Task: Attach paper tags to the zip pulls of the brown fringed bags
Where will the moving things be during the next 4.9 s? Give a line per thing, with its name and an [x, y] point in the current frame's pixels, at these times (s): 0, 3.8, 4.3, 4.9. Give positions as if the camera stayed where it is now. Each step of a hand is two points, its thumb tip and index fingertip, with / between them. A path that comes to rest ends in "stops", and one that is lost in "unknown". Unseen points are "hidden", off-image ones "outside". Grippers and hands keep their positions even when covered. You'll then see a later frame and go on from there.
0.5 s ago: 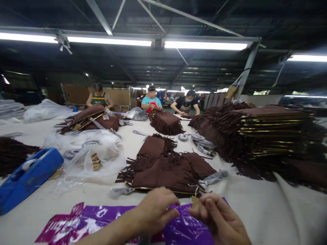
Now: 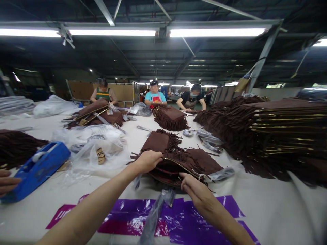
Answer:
brown fringed bag: [171, 171] [165, 167] [166, 166] [167, 164]
right hand: [184, 184]/[185, 193] [192, 171]/[190, 174] [191, 171]/[190, 174] [188, 170]/[183, 169]

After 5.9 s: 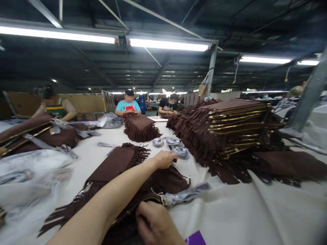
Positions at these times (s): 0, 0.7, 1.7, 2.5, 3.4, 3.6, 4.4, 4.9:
brown fringed bag: [128, 203] [97, 222] [88, 234] [81, 244] outside stops
coiled strap in plastic wrap: [174, 157] [95, 198] [120, 190] hidden hidden hidden hidden hidden
left hand: [170, 161]/[175, 157] [81, 185]/[85, 186] [129, 207]/[133, 212] [130, 211]/[135, 218] [135, 219]/[138, 229] [133, 223]/[136, 231] [134, 211]/[135, 216] [131, 216]/[133, 213]
right hand: [142, 220]/[138, 224] [134, 223]/[139, 231] [136, 216]/[138, 227] [136, 218]/[138, 229] [143, 220]/[143, 218] [141, 224]/[142, 224] [140, 210]/[142, 208] [134, 216]/[138, 215]

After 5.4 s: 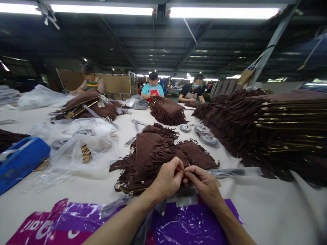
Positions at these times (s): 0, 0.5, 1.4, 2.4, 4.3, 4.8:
brown fringed bag: [142, 182] [142, 182] [160, 178] [154, 187] hidden hidden
brown fringed bag: [151, 152] [151, 152] [151, 152] [151, 152] [151, 152] [150, 159]
left hand: [180, 174]/[182, 174] [178, 173]/[182, 172] [149, 183]/[148, 183] [125, 186]/[132, 188] [126, 135]/[128, 133] [142, 151]/[139, 142]
right hand: [185, 172]/[184, 175] [186, 174]/[182, 176] [186, 171]/[181, 168] [163, 198]/[158, 195] unknown

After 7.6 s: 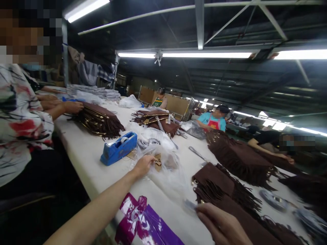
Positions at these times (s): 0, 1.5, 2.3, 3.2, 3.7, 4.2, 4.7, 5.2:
brown fringed bag: [240, 221] [240, 221] [240, 221] [240, 221] [240, 221] outside outside [266, 243]
brown paper tag: hidden [158, 159] [172, 160] outside hidden hidden hidden hidden
clear plastic bag of tags: [162, 165] [159, 163] [161, 164] [158, 158] stops
left hand: [152, 161]/[157, 162] [149, 164]/[156, 160] [151, 166]/[159, 163] [243, 237]/outside unknown

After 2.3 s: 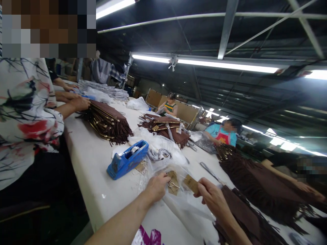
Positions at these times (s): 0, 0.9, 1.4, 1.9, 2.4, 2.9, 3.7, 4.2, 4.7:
brown fringed bag: [243, 233] [243, 233] [243, 233] outside outside outside outside outside outside
brown paper tag: [192, 183] outside hidden hidden hidden hidden hidden hidden hidden
clear plastic bag of tags: [174, 182] [170, 175] stops
left hand: [164, 184]/[172, 182] outside unknown

